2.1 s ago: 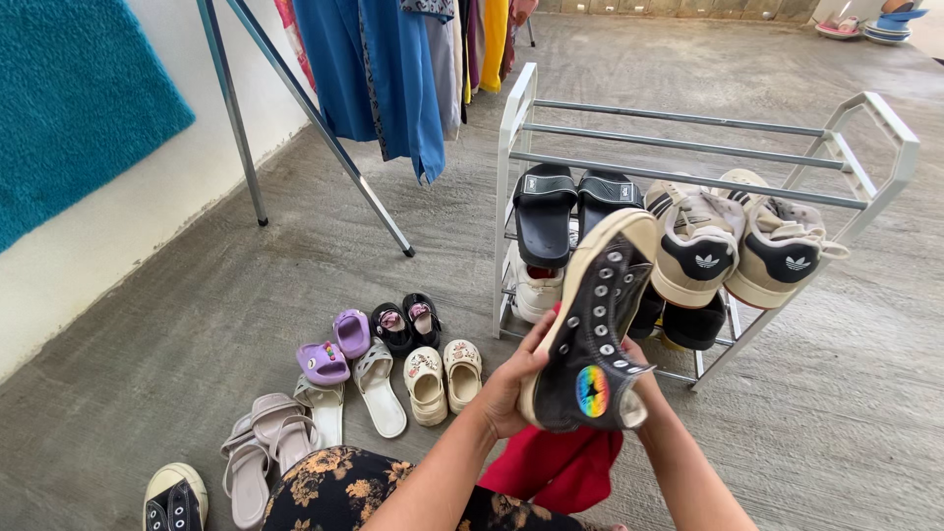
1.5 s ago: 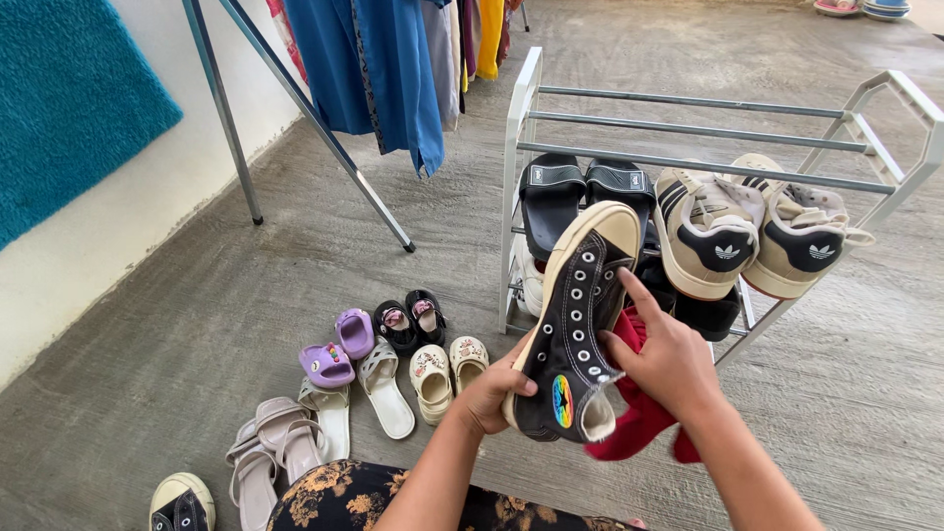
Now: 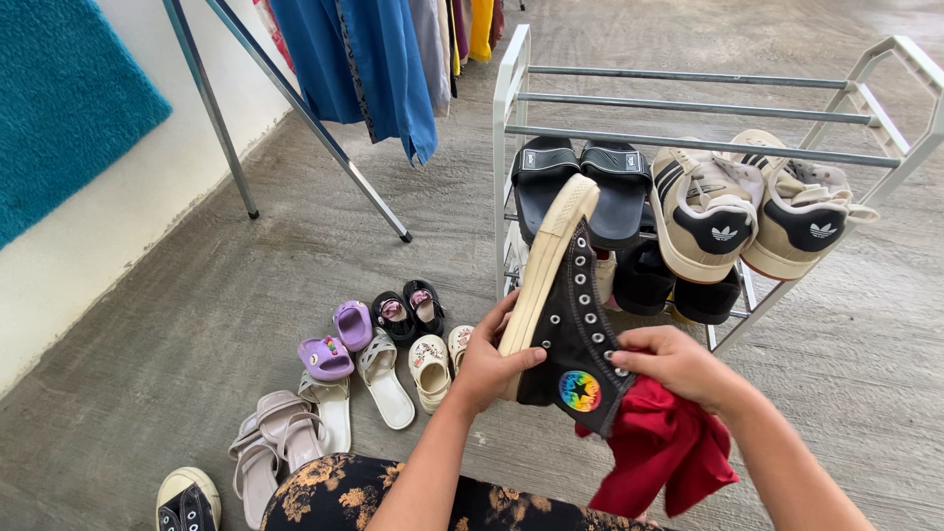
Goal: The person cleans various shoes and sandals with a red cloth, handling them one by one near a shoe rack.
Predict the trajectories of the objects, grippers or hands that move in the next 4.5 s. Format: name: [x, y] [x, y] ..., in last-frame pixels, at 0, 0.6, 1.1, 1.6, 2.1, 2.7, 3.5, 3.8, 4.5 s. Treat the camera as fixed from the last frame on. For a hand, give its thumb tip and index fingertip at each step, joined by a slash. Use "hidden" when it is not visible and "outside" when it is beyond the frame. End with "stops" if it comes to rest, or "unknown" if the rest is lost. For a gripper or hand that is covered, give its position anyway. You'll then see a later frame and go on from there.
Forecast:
black high-top sneaker with rainbow patch: [568, 313] [550, 306] [536, 300] [524, 287] [548, 328] [563, 284] [483, 289] [539, 298] [453, 284]
red cloth: [664, 442] [650, 315] [594, 363] [577, 302] [627, 293] [581, 319] [566, 411] [591, 256] [594, 362]
left hand: [545, 357]/[523, 290] [524, 328]/[505, 293] [505, 321]/[507, 297] [536, 356]/[505, 295] [528, 371]/[517, 308] [542, 383]/[532, 325] [460, 331]/[504, 322] [505, 348]/[532, 313] [431, 308]/[445, 290]
right hand: [613, 361]/[613, 370] [641, 324]/[661, 265] [610, 384]/[580, 350] [589, 366]/[558, 327] [608, 342]/[561, 318] [549, 372]/[517, 355] [564, 362]/[532, 337] [581, 285]/[569, 244] [596, 350]/[577, 315]

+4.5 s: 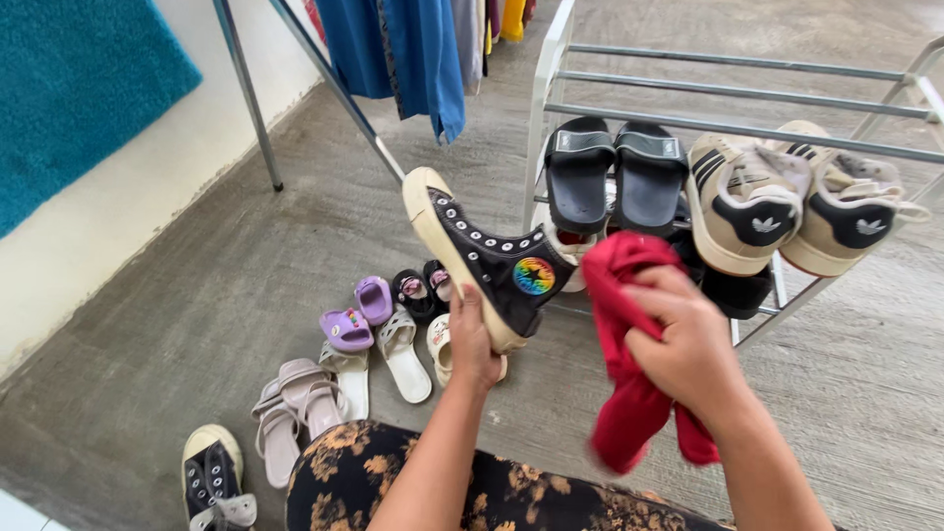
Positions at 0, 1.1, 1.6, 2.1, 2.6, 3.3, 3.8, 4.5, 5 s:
black high-top sneaker with rainbow patch: [487, 263] [478, 272] [492, 280] [541, 289] [591, 329] [600, 325] [583, 301] [541, 252] [515, 248]
red cloth: [634, 347] [589, 313] [583, 351] [617, 342] [680, 281] [657, 296] [634, 304] [577, 298] [650, 276]
left hand: [465, 285]/[477, 269] [478, 281]/[496, 269] [481, 292]/[525, 277] [496, 295]/[565, 300] [561, 374]/[570, 317] [555, 385]/[581, 319] [545, 369]/[564, 307] [547, 341]/[516, 271] [524, 311]/[478, 248]
right hand: [637, 335]/[619, 298] [595, 341]/[581, 309] [598, 346]/[589, 311] [642, 304]/[645, 265] [675, 308]/[669, 267] [657, 316]/[654, 273] [619, 349]/[605, 319] [582, 353]/[558, 321] [638, 330]/[625, 284]

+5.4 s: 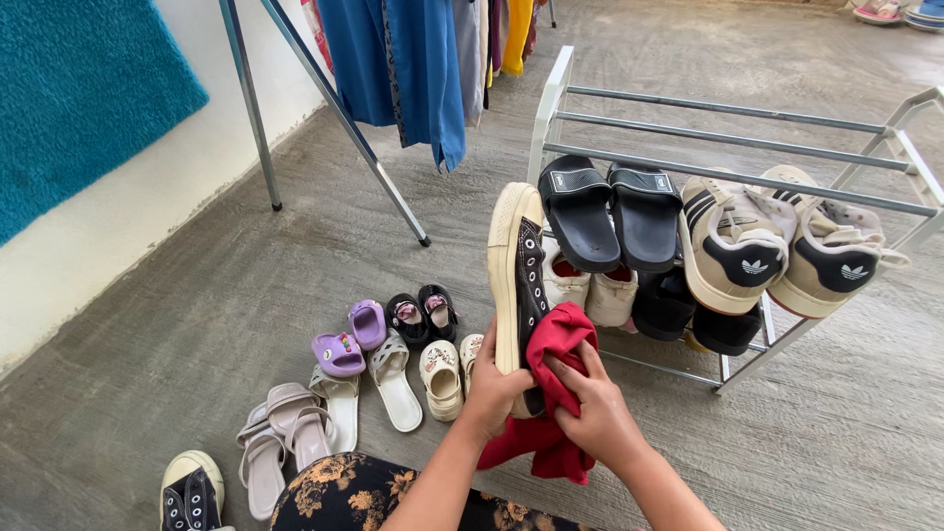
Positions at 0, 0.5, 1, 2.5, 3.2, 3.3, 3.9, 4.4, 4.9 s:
black high-top sneaker with rainbow patch: [519, 292] [509, 290] [548, 321] [530, 321] [524, 329] [536, 339] [587, 416] [590, 395] [564, 327]
red cloth: [555, 386] [648, 346] [617, 412] [604, 459] [567, 410] [592, 391] [604, 351] [669, 345] [585, 433]
left hand: [532, 375]/[519, 309] [518, 326]/[497, 291] [531, 383]/[527, 324] [508, 370]/[526, 338] [483, 338]/[550, 355] [496, 343]/[564, 364] [565, 435]/[566, 383] [560, 429]/[571, 353] [537, 375]/[556, 335]
right hand: [561, 408]/[545, 354] [637, 369]/[642, 319] [624, 376]/[619, 328] [613, 426]/[572, 398] [588, 399]/[569, 354] [609, 364]/[603, 318] [644, 400]/[582, 379] [677, 324]/[660, 283] [595, 365]/[593, 327]

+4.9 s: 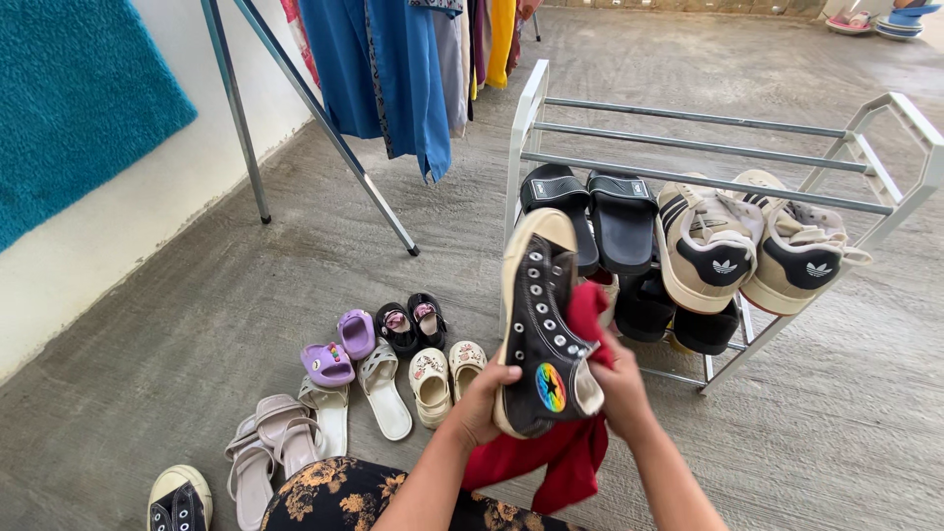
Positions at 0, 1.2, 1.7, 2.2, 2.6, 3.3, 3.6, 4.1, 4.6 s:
black high-top sneaker with rainbow patch: [543, 324] [496, 304] [516, 326] [550, 347] [556, 349] [567, 336] [586, 385] [577, 371] [536, 332]
red cloth: [568, 428] [563, 393] [562, 403] [634, 393] [569, 462] [588, 341] [638, 310] [616, 290] [606, 379]
left hand: [517, 370]/[537, 333] [467, 331]/[504, 325] [471, 327]/[530, 329] [502, 338]/[565, 368] [525, 353]/[555, 361] [565, 390]/[553, 338] [559, 418]/[560, 355] [550, 406]/[549, 350] [515, 362]/[534, 341]
right hand: [576, 361]/[573, 325] [545, 449]/[521, 425] [580, 435]/[560, 411] [660, 372]/[652, 334] [584, 436]/[572, 391] [611, 403]/[580, 367] [638, 341]/[633, 305] [615, 326]/[610, 285] [590, 325]/[577, 288]

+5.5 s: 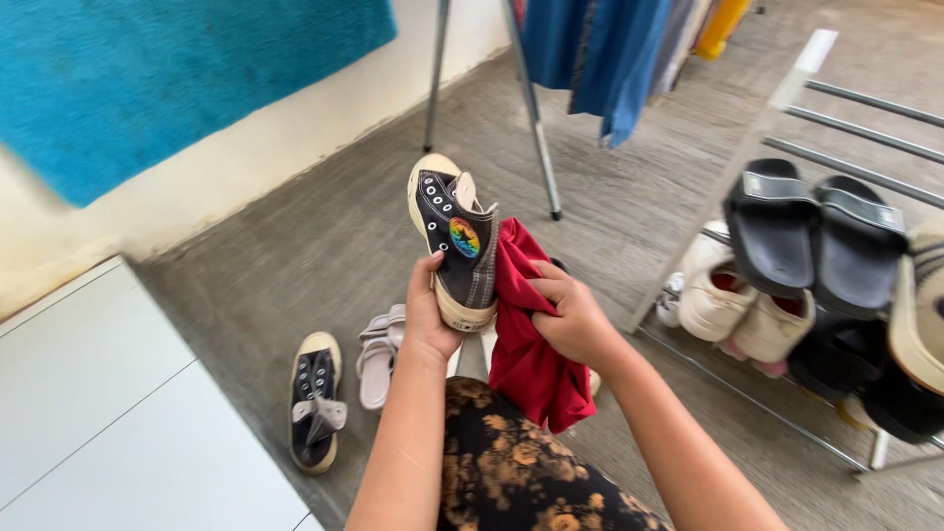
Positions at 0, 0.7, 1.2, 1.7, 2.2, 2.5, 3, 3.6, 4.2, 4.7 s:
black high-top sneaker with rainbow patch: [454, 243] [344, 368] [358, 350] [356, 368] stops
red cloth: [531, 332] [431, 317] [441, 310] [592, 340] [750, 434] [817, 479] [708, 450] [716, 522] [707, 424] [674, 456]
black slide sandal: [770, 226] [770, 226] [770, 226] [770, 226] [705, 224] [736, 227] [730, 305] [694, 365] [675, 362] [651, 348]
left hand: [437, 255]/[472, 247] [336, 398]/[361, 394] [348, 364]/[316, 362] [478, 263]/[456, 242] [701, 272]/[685, 283] [727, 266]/[720, 274] [680, 376]/[668, 357] [656, 348]/[696, 361] [658, 337]/[665, 334] [634, 332]/[659, 335]
right hand: [538, 317]/[505, 289] [455, 342]/[427, 325] [458, 336]/[436, 315] [605, 310]/[592, 275] [781, 392]/[776, 349] [847, 444]/[835, 395] [779, 405]/[764, 384] [711, 458]/[707, 417] [694, 437]/[697, 402] [675, 450]/[664, 406]

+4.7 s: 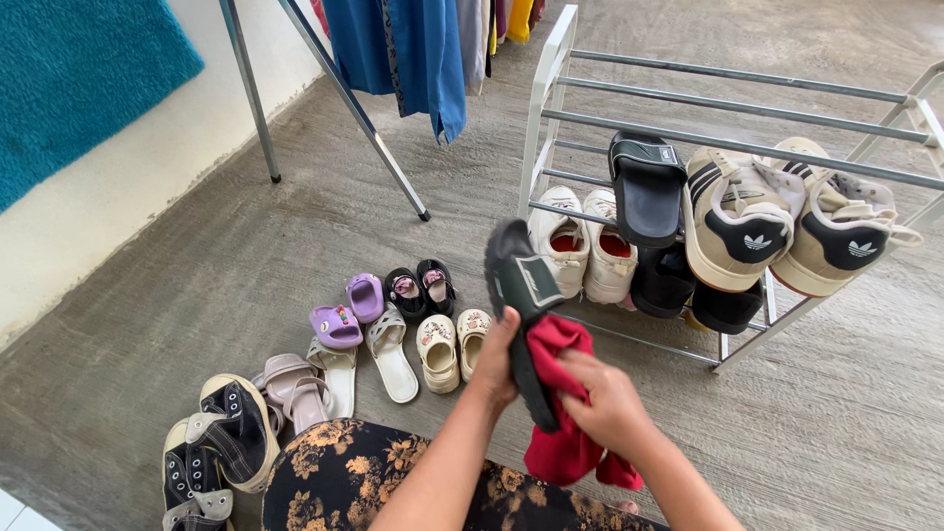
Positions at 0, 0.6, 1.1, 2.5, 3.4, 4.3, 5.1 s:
red cloth: [568, 406] [602, 425] [649, 402] [669, 362] [599, 429] [572, 381] [593, 429]
black slide sandal: [522, 317] [554, 327] [605, 371] [577, 418] [570, 336] [489, 313] [584, 339]
left hand: [505, 307]/[533, 302] [536, 322]/[554, 327] [595, 390]/[601, 352] [610, 421]/[580, 359] [534, 338]/[569, 333] [483, 305]/[490, 319] [573, 342]/[582, 337]
right hand: [568, 400]/[550, 364] [608, 398]/[608, 367] [666, 384]/[678, 351] [652, 401]/[644, 366] [603, 404]/[601, 365] [572, 422]/[548, 384] [600, 414]/[591, 372]

